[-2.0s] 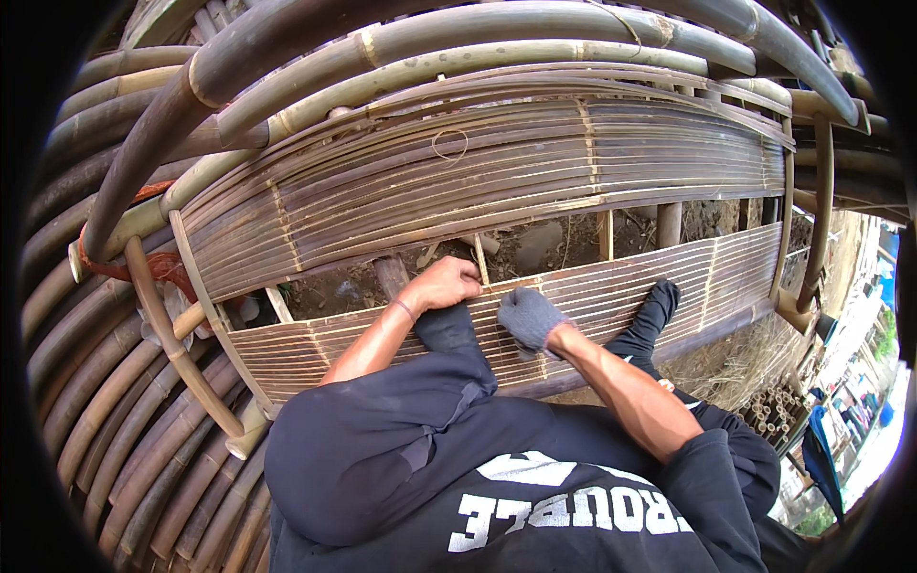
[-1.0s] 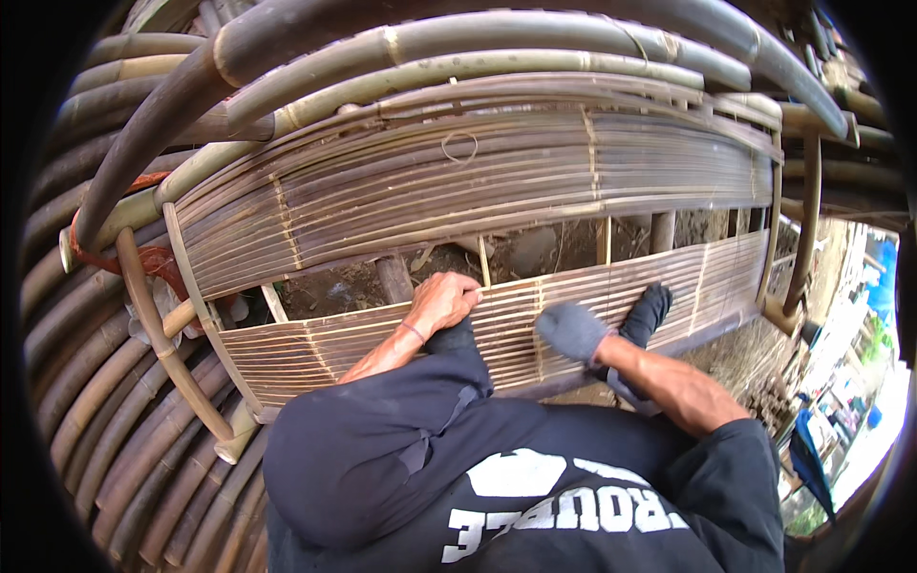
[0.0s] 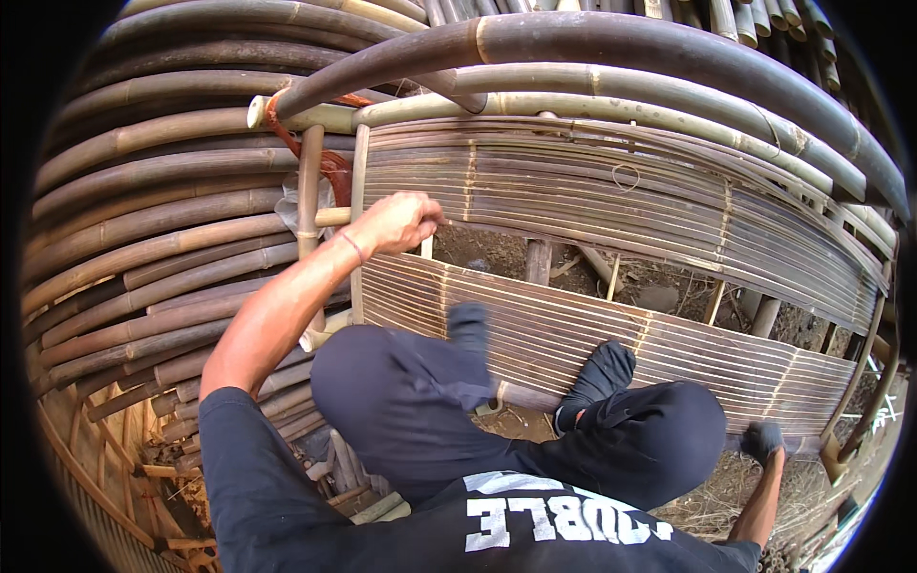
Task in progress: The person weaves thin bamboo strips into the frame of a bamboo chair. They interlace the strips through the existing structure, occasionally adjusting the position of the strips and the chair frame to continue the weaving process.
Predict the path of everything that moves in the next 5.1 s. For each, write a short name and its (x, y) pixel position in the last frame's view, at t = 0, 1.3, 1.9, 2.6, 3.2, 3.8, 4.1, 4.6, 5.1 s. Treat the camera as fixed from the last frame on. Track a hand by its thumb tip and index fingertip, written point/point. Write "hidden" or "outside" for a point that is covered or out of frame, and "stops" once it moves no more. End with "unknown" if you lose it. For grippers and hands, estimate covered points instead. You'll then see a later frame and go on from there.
thin binding cord: hidden hidden (463, 251) (457, 301) hidden hidden hidden hidden hidden
left hand: (438, 227)/(441, 219) (428, 234)/(429, 233) (448, 249)/(456, 244) (432, 262)/(435, 263) (442, 262)/(448, 247) (448, 261)/(456, 256) (448, 260)/(453, 259) (446, 265)/(450, 261) (424, 231)/(419, 213)
right hand: (753, 428)/(756, 430) (519, 232)/(529, 235) (469, 261)/(473, 259) (485, 372)/(494, 375) (475, 295)/(483, 253) (449, 250)/(458, 250) (427, 227)/(424, 235) (447, 298)/(459, 315) (552, 228)/(546, 239)

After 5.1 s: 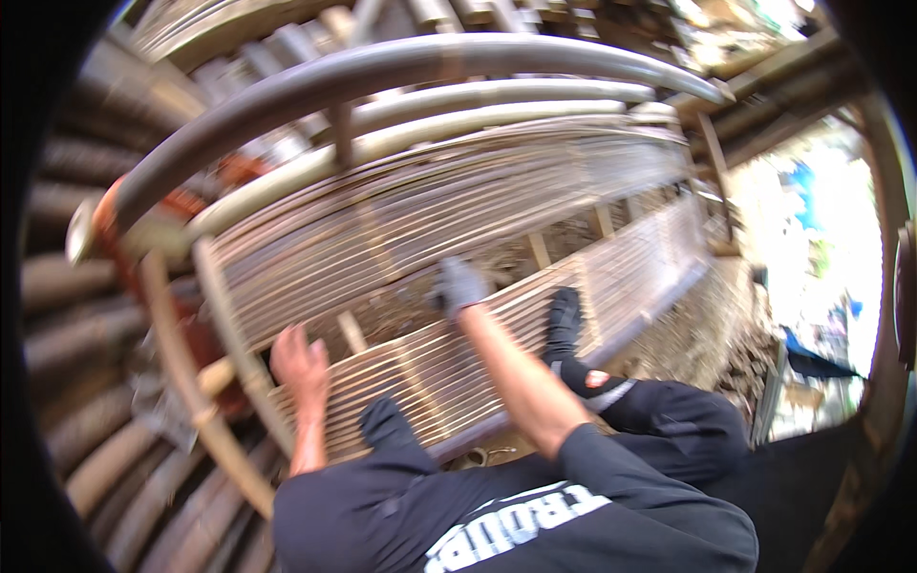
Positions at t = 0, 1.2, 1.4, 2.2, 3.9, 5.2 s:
long thin bamboo strip: (456, 272) (478, 299) (477, 290) (476, 299) (502, 286) (502, 286)
thin binding cord: hidden hidden hidden hidden (398, 380) (373, 367)
left hand: (316, 344)/(299, 326) (321, 350)/(307, 364) (323, 354)/(312, 360) (346, 356)/(344, 356) (358, 354)/(351, 350) (358, 352)/(359, 359)
right hand: (444, 259)/(447, 270) (469, 282)/(468, 280) (470, 283)/(475, 283) (458, 280)/(466, 284) (480, 419)/(486, 414) (384, 377)/(396, 379)

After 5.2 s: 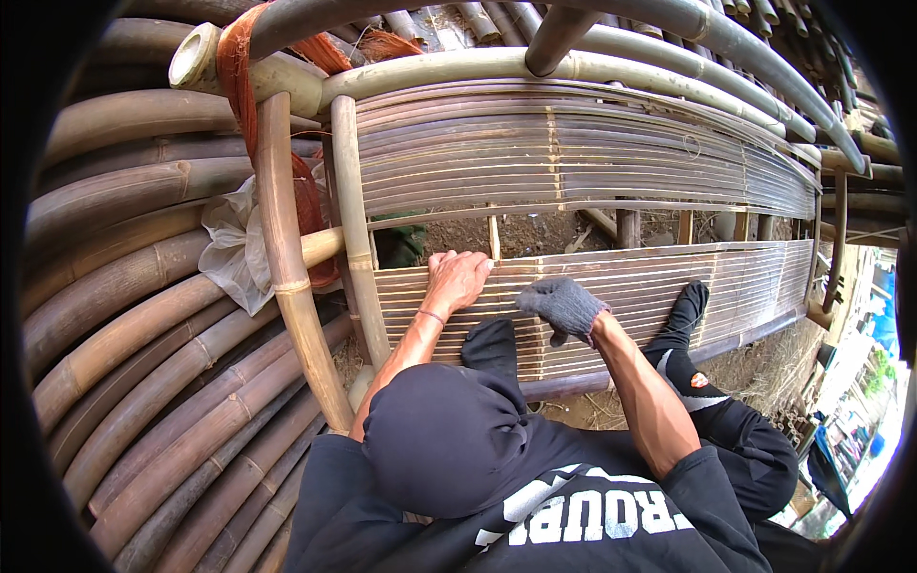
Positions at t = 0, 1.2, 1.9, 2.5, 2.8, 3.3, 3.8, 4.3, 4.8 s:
thin binding cord: hidden hidden hidden hidden hidden (676, 233) (689, 268) (678, 264) (665, 260)
left hand: (486, 262)/(481, 269) (503, 283)/(509, 260) (522, 297)/(529, 279) (687, 246)/(692, 239) (640, 235)/(634, 226) (674, 243)/(662, 242) (690, 263)/(679, 262) (684, 204)/(658, 188) (653, 231)/(641, 227)
right hand: (516, 297)/(521, 303) (544, 309)/(549, 325) (700, 272)/(708, 259) (789, 278)/(785, 273) (701, 228)/(698, 229) (693, 243)/(691, 232) (706, 286)/(710, 265) (708, 365)/(705, 365) (686, 265)/(690, 260)

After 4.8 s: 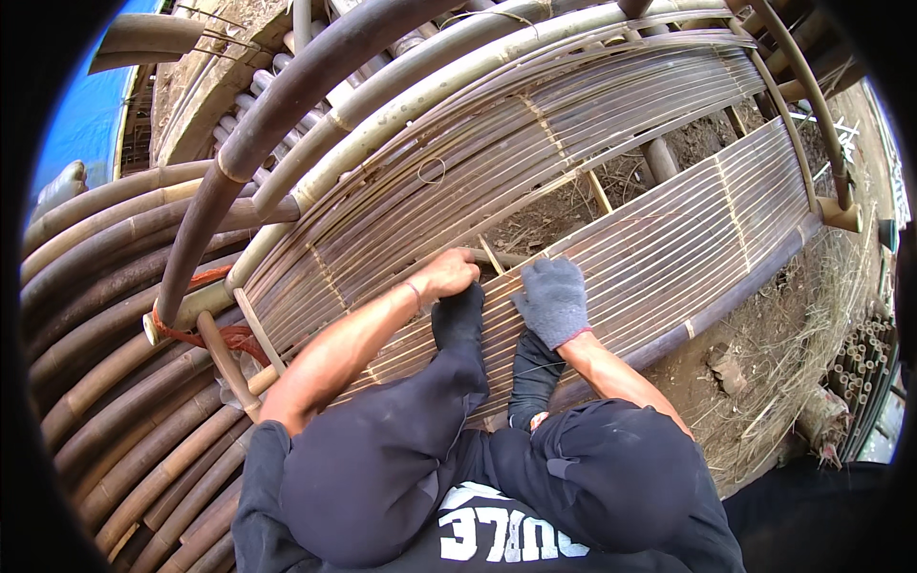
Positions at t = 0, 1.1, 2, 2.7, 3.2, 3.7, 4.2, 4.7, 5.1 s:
thin binding cord: (502, 294) (541, 351) hidden hidden hidden hidden hidden hidden hidden
left hand: (473, 270)/(476, 265) (536, 323)/(532, 307) (536, 345)/(530, 336) (615, 237)/(633, 209) (562, 221)/(564, 214) (584, 218)/(574, 223) (598, 241)/(583, 216) (559, 151)/(549, 139) (631, 278)/(634, 243)
right hand: (522, 291)/(531, 279) (557, 315)/(557, 323) (724, 377)/(728, 376) (673, 268)/(672, 268) (715, 174)/(712, 169) (608, 201)/(601, 187) (726, 241)/(718, 250) (713, 164)/(693, 182) (662, 271)/(663, 279)

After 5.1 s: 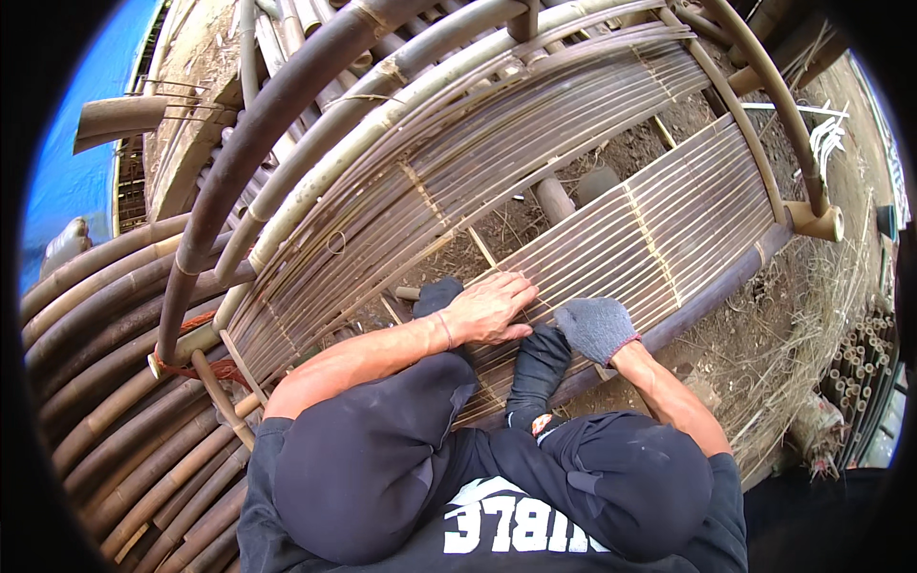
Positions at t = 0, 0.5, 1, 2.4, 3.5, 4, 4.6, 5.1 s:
left hand: (524, 327)/(530, 292) (549, 312)/(529, 306) outside (687, 170)/(719, 152) (647, 165)/(640, 171) (658, 158)/(653, 166) (674, 186)/(646, 168) (685, 211)/(656, 187)
right hand: (560, 320)/(568, 324) (565, 330)/(570, 334) (620, 310)/(640, 289) (718, 282)/(712, 285) (683, 128)/(690, 125) (733, 93)/(738, 80) (783, 246)/(781, 247) (675, 160)/(675, 159)

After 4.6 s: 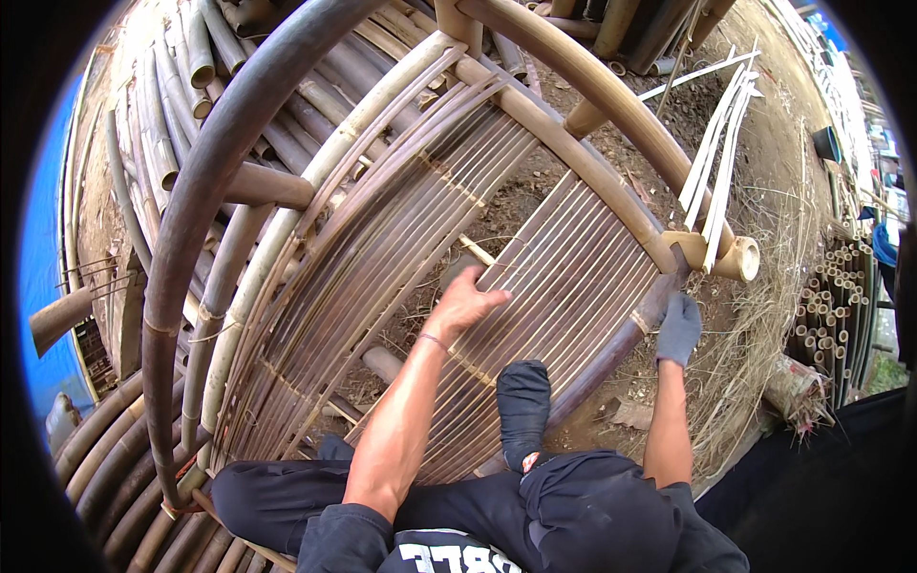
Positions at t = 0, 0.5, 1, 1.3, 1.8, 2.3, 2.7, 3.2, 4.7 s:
long thin bamboo strip: (354, 351) (354, 351) (354, 351) (354, 351) (354, 351) (354, 351) (354, 351) (354, 351) (329, 378)
left hand: (505, 292)/(478, 270) (527, 309)/(492, 290) (514, 310)/(478, 272) (517, 304)/(491, 286) (523, 307)/(490, 280) (492, 285)/(491, 267) (502, 301)/(495, 291) (528, 308)/(487, 273) (346, 374)/(332, 375)
right hand: (670, 294)/(670, 292) (526, 226)/(529, 221) (519, 246)/(524, 230) (521, 270)/(528, 263) (536, 238)/(534, 252) (548, 220)/(532, 229) (609, 192)/(591, 220) (522, 331)/(529, 334) (501, 217)/(492, 195)

